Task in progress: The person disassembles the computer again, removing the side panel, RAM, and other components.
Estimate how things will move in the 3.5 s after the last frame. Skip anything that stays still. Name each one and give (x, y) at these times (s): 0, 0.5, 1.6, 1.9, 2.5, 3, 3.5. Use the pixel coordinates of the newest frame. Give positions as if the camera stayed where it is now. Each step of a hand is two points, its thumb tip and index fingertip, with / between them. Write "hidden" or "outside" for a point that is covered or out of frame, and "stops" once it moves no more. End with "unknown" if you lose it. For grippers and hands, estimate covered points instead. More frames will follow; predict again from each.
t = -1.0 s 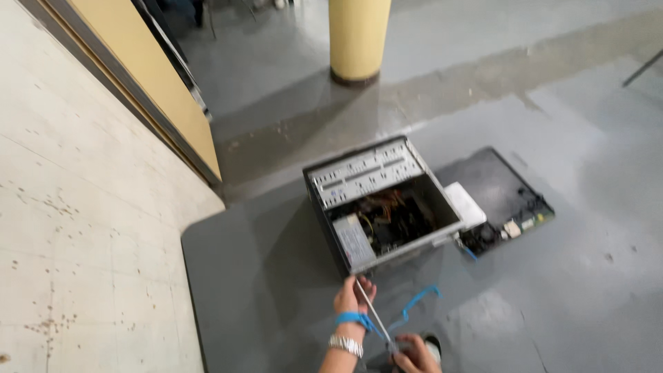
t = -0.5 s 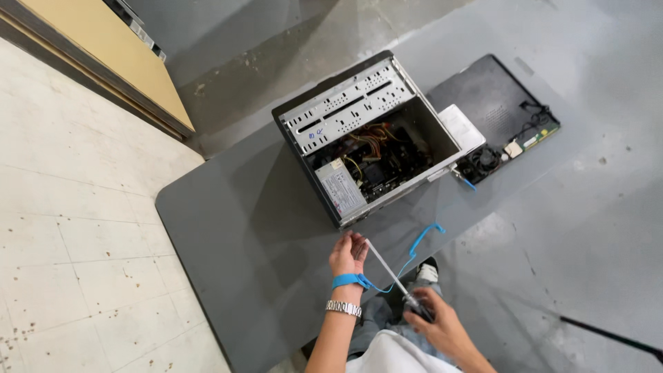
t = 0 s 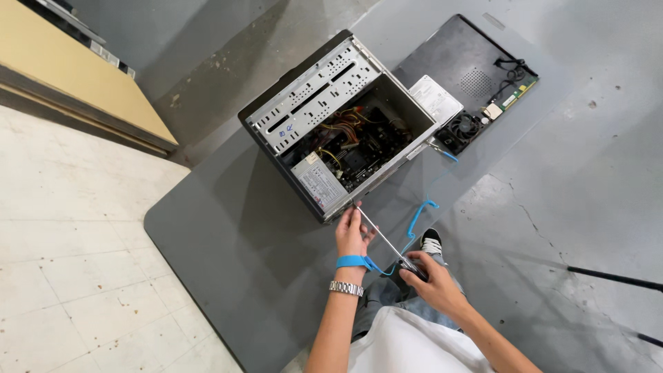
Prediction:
right hand: (404, 276)/(404, 267) (402, 272)/(404, 276) (414, 281)/(411, 260) (428, 276)/(414, 269) (416, 273)/(410, 276) (408, 283)/(411, 268) (406, 282)/(414, 264)

